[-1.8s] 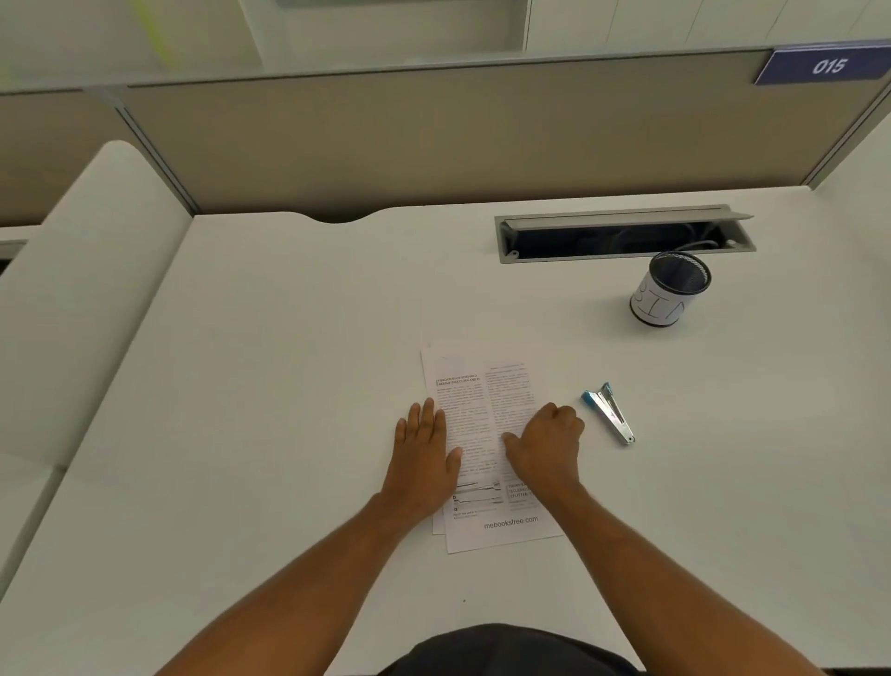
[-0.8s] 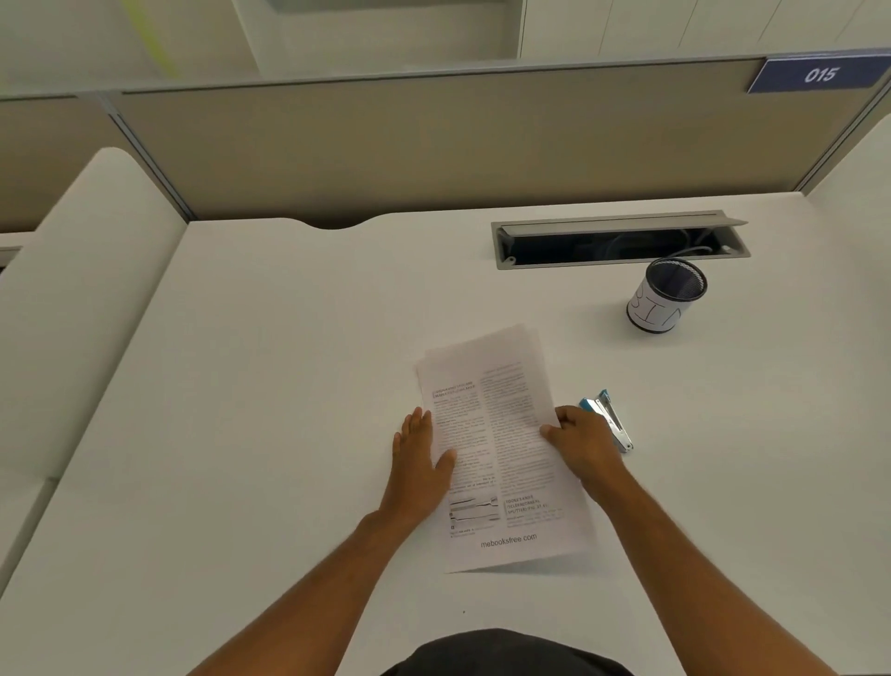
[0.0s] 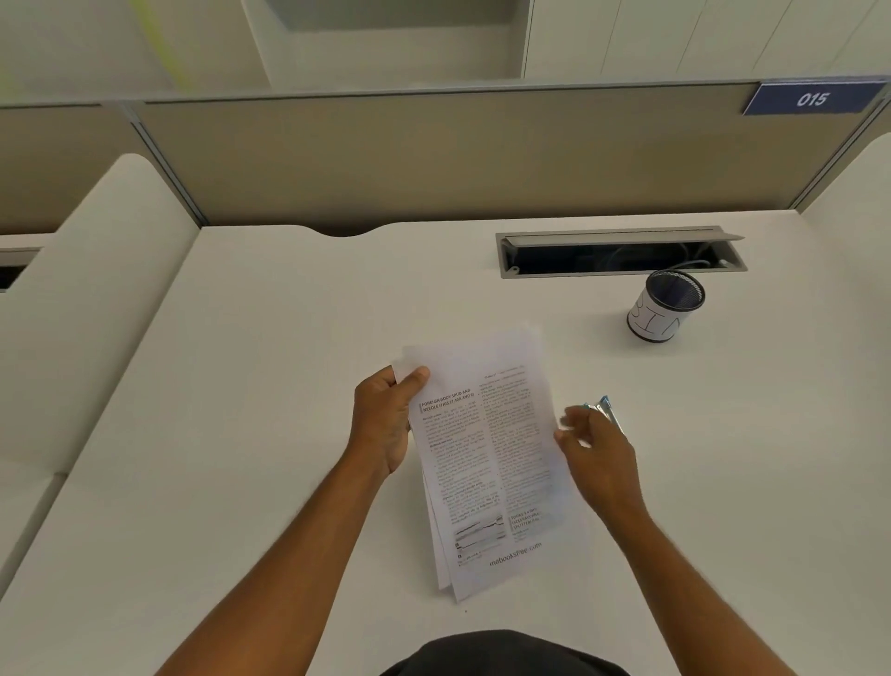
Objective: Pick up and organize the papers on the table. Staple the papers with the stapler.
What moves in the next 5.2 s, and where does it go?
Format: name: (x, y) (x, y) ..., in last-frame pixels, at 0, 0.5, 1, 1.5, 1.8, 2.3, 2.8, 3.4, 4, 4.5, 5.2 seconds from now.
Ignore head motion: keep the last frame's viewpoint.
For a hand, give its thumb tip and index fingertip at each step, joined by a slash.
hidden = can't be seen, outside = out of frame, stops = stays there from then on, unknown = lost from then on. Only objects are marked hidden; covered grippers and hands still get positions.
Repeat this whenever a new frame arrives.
stack of printed papers: (490, 457) (511, 411) (504, 427) (504, 449) (493, 438) (477, 420) (469, 409) (470, 390) (464, 369) (438, 353) (461, 344)
silver and blue stapler: (604, 410) (604, 410) (604, 410) (604, 410) (604, 410) (602, 413) (607, 398) (538, 357) (517, 368) (509, 379) (517, 394)
left hand: (426, 373)/(430, 369) (446, 367)/(449, 363) (436, 348)/(427, 318) (470, 362)/(474, 372) (453, 353)/(459, 359) (412, 363)/(419, 360) (399, 353)/(403, 353) (427, 356)/(425, 343) (432, 353)/(436, 342) (446, 366)/(444, 351) (453, 366)/(466, 361)
right hand: (559, 435)/(562, 418) (447, 441)/(470, 371) (518, 387)/(504, 373) (509, 370)/(498, 379) (564, 325)/(551, 323) (601, 426)/(613, 427) (595, 400)/(603, 391) (531, 350)/(536, 336) (511, 352)/(506, 344) (487, 377)/(493, 359) (492, 389)/(488, 379)

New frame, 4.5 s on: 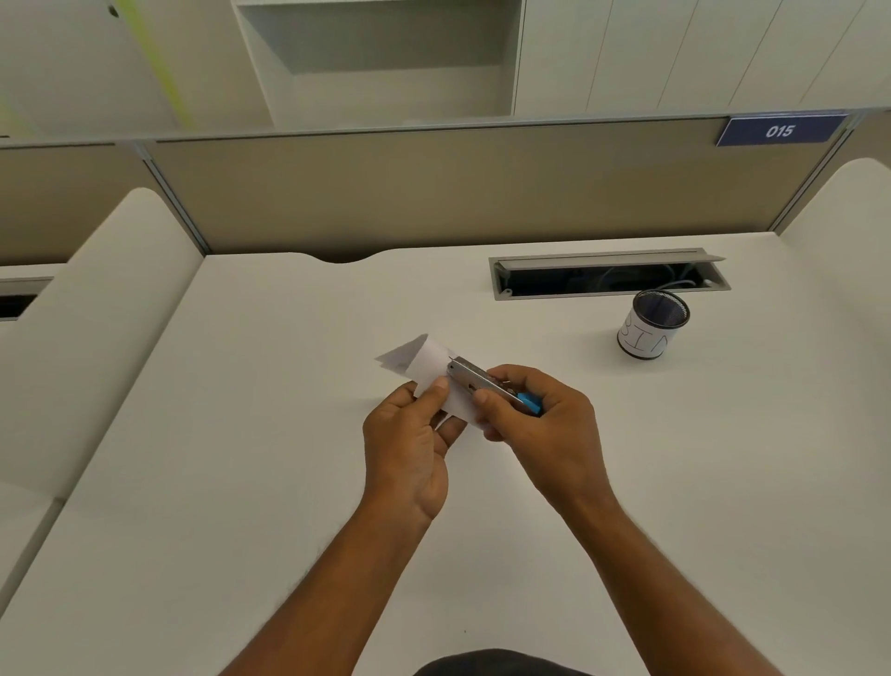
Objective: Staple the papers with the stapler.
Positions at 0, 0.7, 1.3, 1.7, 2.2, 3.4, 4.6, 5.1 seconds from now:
stack of printed papers: (433, 369) (454, 360) (440, 367) (440, 364) (443, 367) (431, 361) (435, 361) (438, 358)
silver and blue stapler: (494, 386) (504, 399) (490, 404) (482, 403) (486, 411) (499, 406) (487, 398) (495, 408)
left hand: (440, 381)/(439, 368) (447, 382)/(459, 376) (449, 384)/(462, 376) (445, 381)/(460, 376) (445, 387)/(460, 385) (446, 373)/(463, 371) stops
right hand: (479, 390)/(484, 373) (484, 402)/(480, 392) (484, 409)/(484, 403) (475, 407)/(474, 400) (474, 410)/(475, 401) (479, 395)/(474, 401) (470, 383)/(470, 417) (480, 382)/(462, 412)

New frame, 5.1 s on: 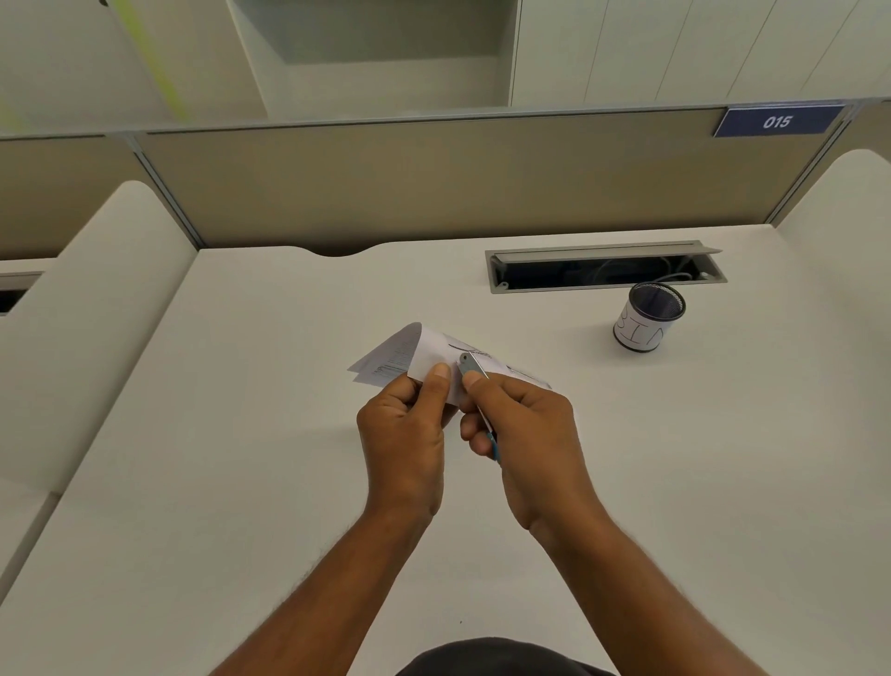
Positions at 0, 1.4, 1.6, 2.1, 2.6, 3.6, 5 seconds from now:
stack of printed papers: (432, 350) (422, 351) (421, 353) (423, 350) (437, 350) (455, 424) (457, 440)
silver and blue stapler: (482, 397) (481, 386) (473, 378) (491, 404) (489, 383) (476, 379) (474, 367)
left hand: (440, 364)/(461, 364) (437, 363)/(451, 360) (436, 366)/(454, 363) (424, 360)/(439, 354) (432, 361)/(443, 353) (430, 360)/(456, 360) (443, 355)/(448, 387)
right hand: (474, 374)/(456, 404) (465, 375)/(455, 394) (469, 376)/(451, 401) (484, 372)/(461, 384) (471, 375)/(463, 372) (456, 371)/(454, 383) (459, 365)/(478, 389)

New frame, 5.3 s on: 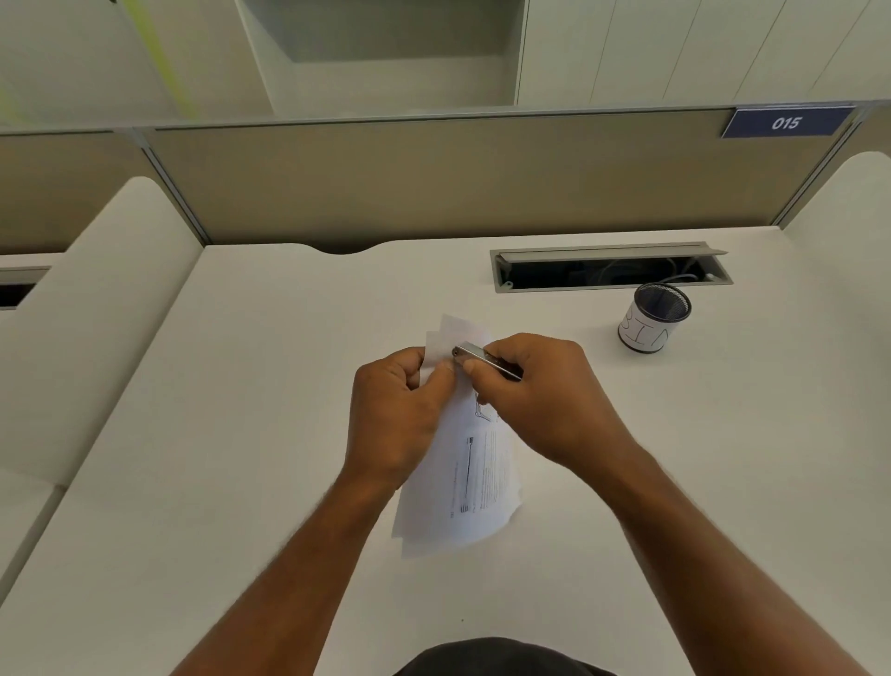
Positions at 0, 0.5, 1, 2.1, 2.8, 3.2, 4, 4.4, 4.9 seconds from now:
stack of printed papers: (462, 446) (465, 446) (461, 446) (454, 440) (472, 376) (507, 329) (452, 333) (443, 329) (462, 315)
silver and blue stapler: (487, 361) (478, 359) (476, 360) (510, 347) (513, 335) (448, 391) (470, 374) (461, 373) (459, 367)
left hand: (452, 353)/(457, 368) (454, 364)/(455, 377) (453, 369)/(438, 397) (454, 365)/(456, 357) (422, 338)/(410, 324) (418, 335)/(439, 326) (400, 347)/(414, 333) (410, 343)/(421, 332) (415, 343)/(428, 332)
right hand: (467, 353)/(483, 389) (471, 350)/(487, 384) (480, 358)/(492, 383) (482, 375)/(494, 349) (499, 343)/(510, 332) (454, 396)/(454, 383) (454, 372)/(446, 355) (441, 367)/(439, 350) (441, 358)/(434, 347)

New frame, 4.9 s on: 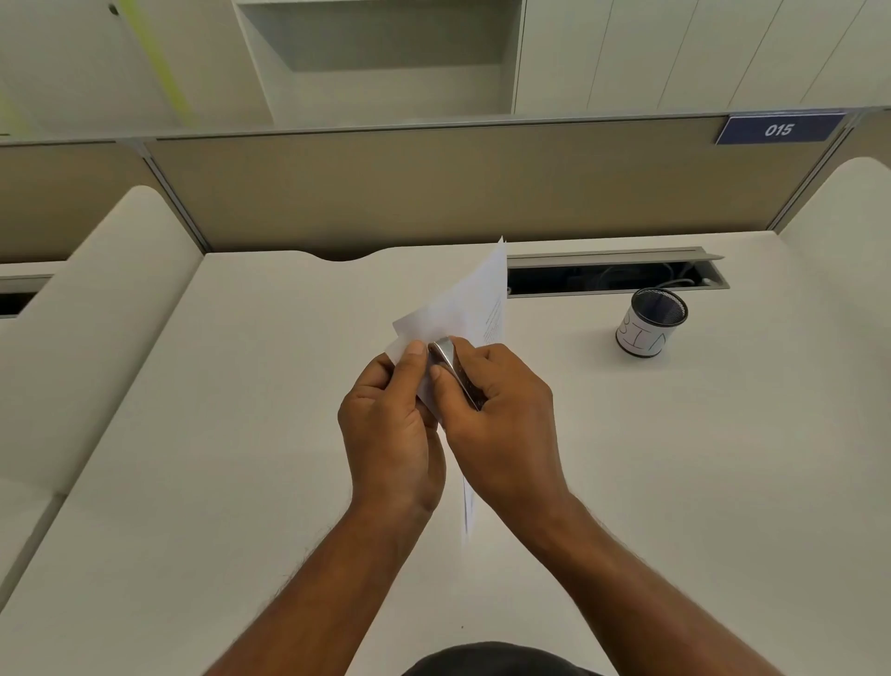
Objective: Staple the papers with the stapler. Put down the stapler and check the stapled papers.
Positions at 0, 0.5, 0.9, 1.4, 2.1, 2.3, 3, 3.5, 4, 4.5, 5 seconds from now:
stack of printed papers: (459, 321) (455, 321) (454, 323) (438, 382) (464, 422) (476, 432) (496, 429) (497, 459) stops
silver and blue stapler: (457, 372) (460, 369) (461, 373) (466, 342) (468, 346) (480, 342) (543, 318) (585, 337) (686, 275) (671, 290) (614, 397)
left hand: (413, 348)/(426, 338) (409, 346)/(421, 335) (408, 347)/(421, 336) (410, 345)/(424, 337) (446, 352)/(456, 336) (451, 347)/(473, 339) (447, 355)/(452, 356) (443, 378)/(449, 388) (442, 379)/(441, 394) (444, 378)/(449, 390) (438, 381)/(445, 386)
right hand: (438, 364)/(432, 353) (442, 360)/(441, 343) (441, 363)/(443, 350) (439, 355)/(458, 323) (443, 362)/(454, 327) (451, 361)/(460, 329) (509, 342)/(521, 323) (570, 352)/(575, 346) (671, 297)/(675, 291) (658, 294)/(649, 312) (608, 402)/(609, 412)

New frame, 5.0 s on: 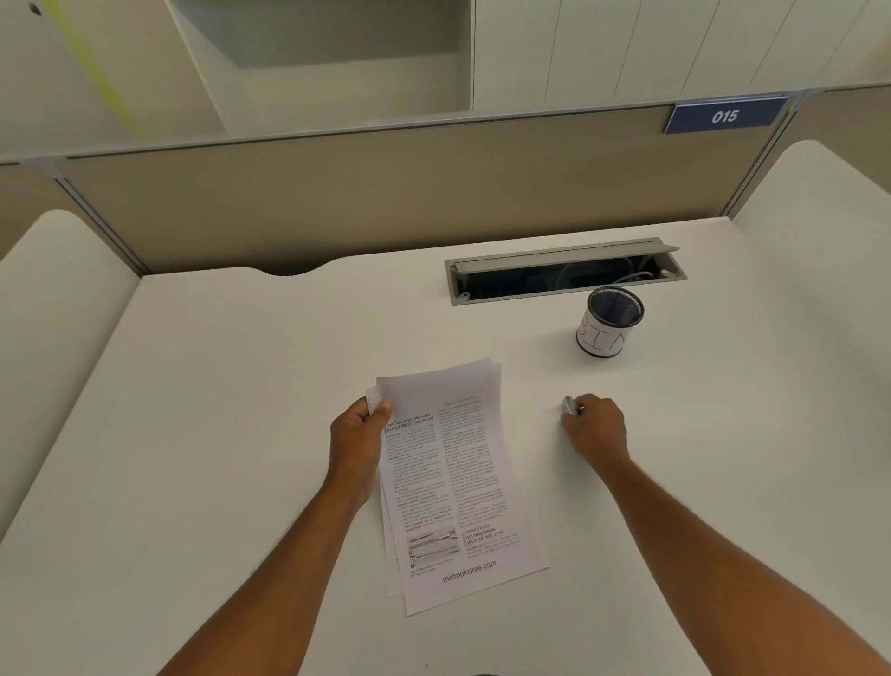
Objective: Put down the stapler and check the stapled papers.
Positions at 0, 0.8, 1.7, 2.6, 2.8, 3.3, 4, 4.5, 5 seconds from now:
stack of printed papers: (448, 481) (448, 436) (428, 410) (429, 411) (429, 432) (419, 454) (416, 469) stops
silver and blue stapler: (572, 407) (575, 467) stops
left hand: (389, 405)/(398, 409) (374, 385)/(382, 372) (373, 409)/(333, 362) (325, 366)/(335, 364) (310, 365)/(304, 362) (334, 374)/(346, 370) (360, 381)/(379, 375) (367, 383)/(381, 373) (378, 386)/(380, 372)
right hand: (570, 409)/(571, 419) (494, 384)/(487, 373) (479, 400)/(475, 377) (491, 367)/(492, 348) (489, 356)/(485, 347) (479, 363)/(517, 301) (410, 366)/(403, 354) (401, 366)/(397, 352) (413, 364)/(407, 369)

